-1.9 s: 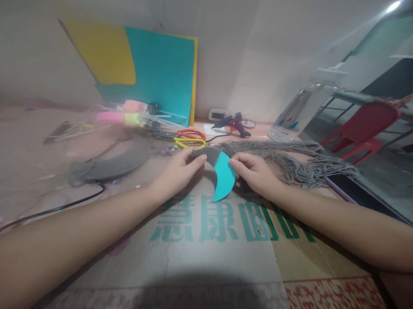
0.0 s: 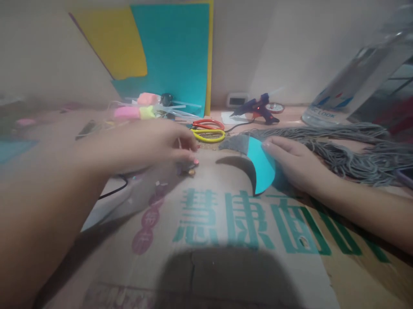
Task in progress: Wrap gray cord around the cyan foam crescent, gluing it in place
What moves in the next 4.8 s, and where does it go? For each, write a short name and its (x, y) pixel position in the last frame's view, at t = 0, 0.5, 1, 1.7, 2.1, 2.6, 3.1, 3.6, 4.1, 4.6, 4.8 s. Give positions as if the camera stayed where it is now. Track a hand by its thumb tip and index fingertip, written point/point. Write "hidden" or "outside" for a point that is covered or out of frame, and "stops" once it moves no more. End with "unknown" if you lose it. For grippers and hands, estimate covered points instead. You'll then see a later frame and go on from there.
small gray star with colored beads: hidden (193, 161) (191, 150) (191, 149) (190, 149) (190, 144) (195, 144) (195, 142) (180, 147) (185, 147) (200, 140)

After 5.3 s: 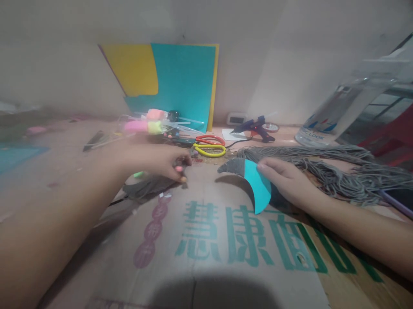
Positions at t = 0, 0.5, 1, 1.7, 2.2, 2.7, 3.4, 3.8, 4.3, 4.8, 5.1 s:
cyan foam crescent partly wrapped in gray cord: (257, 179) (257, 179) (256, 179) (254, 188) (252, 203) (250, 200) (251, 181) (256, 185) (252, 179) (247, 177) (245, 162)
small gray star with colored beads: (181, 170) (184, 154) (189, 157) stops
gray cord-wrapped crescent with green pompom: (154, 184) (153, 176) (160, 169) stops
left hand: (187, 181)/(188, 166) (182, 160)/(181, 156) (184, 153)/(182, 154) (232, 171)/(224, 181) (236, 180)/(226, 190) (235, 177)/(225, 188) (232, 168)/(228, 167) (230, 171)/(226, 171) (224, 176)/(234, 175) (225, 169)/(224, 178) (230, 169)/(221, 171)
right hand: (257, 165)/(263, 179) (257, 166)/(262, 179) (256, 167)/(263, 180) (259, 172)/(264, 186) (252, 180)/(246, 179) (250, 177)/(248, 181) (250, 180)/(256, 184) (266, 166)/(253, 162) (255, 188)/(261, 176) (260, 182)/(256, 188) (248, 198)/(255, 194)

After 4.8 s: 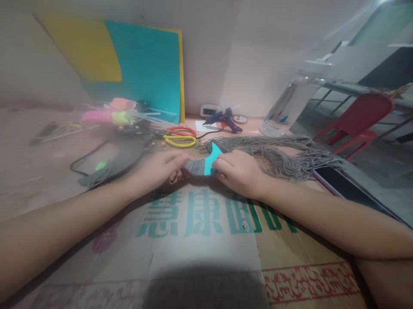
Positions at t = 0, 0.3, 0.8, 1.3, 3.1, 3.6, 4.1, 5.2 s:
cyan foam crescent partly wrapped in gray cord: (209, 164) (207, 150) (213, 148) (212, 159) (216, 158) (216, 159) (214, 157) (210, 158)
gray cord-wrapped crescent with green pompom: (121, 160) (121, 160) (121, 160) (121, 160) hidden hidden hidden (111, 156)
right hand: (219, 167)/(218, 173) (208, 181)/(216, 178) (232, 141)/(234, 145) (223, 159)/(215, 157) (218, 157)/(223, 172) (218, 158)/(223, 172) (216, 157)/(217, 173) (227, 144)/(221, 142)

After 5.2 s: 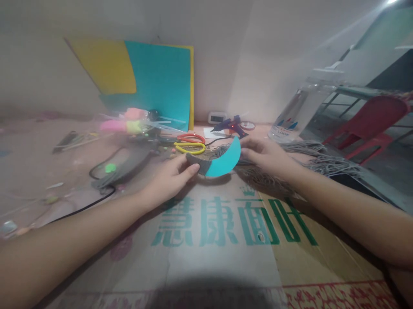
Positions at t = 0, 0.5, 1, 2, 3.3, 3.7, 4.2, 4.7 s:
cyan foam crescent partly wrapped in gray cord: (221, 165) (224, 173) (222, 174) (214, 165) (216, 160) stops
dark blue hot glue gun: (230, 126) (230, 126) (230, 121) (249, 177) (243, 180) stops
left hand: (199, 166)/(196, 172) (204, 172)/(199, 179) (204, 172)/(197, 182) (201, 164)/(194, 175) (201, 166)/(198, 173) stops
right hand: (238, 151)/(231, 149) (243, 138)/(240, 127) (231, 133)/(234, 130) (240, 185)/(242, 181) (239, 187)/(240, 186) (238, 187)/(236, 183) (238, 186)/(237, 183) (238, 187)/(240, 184)

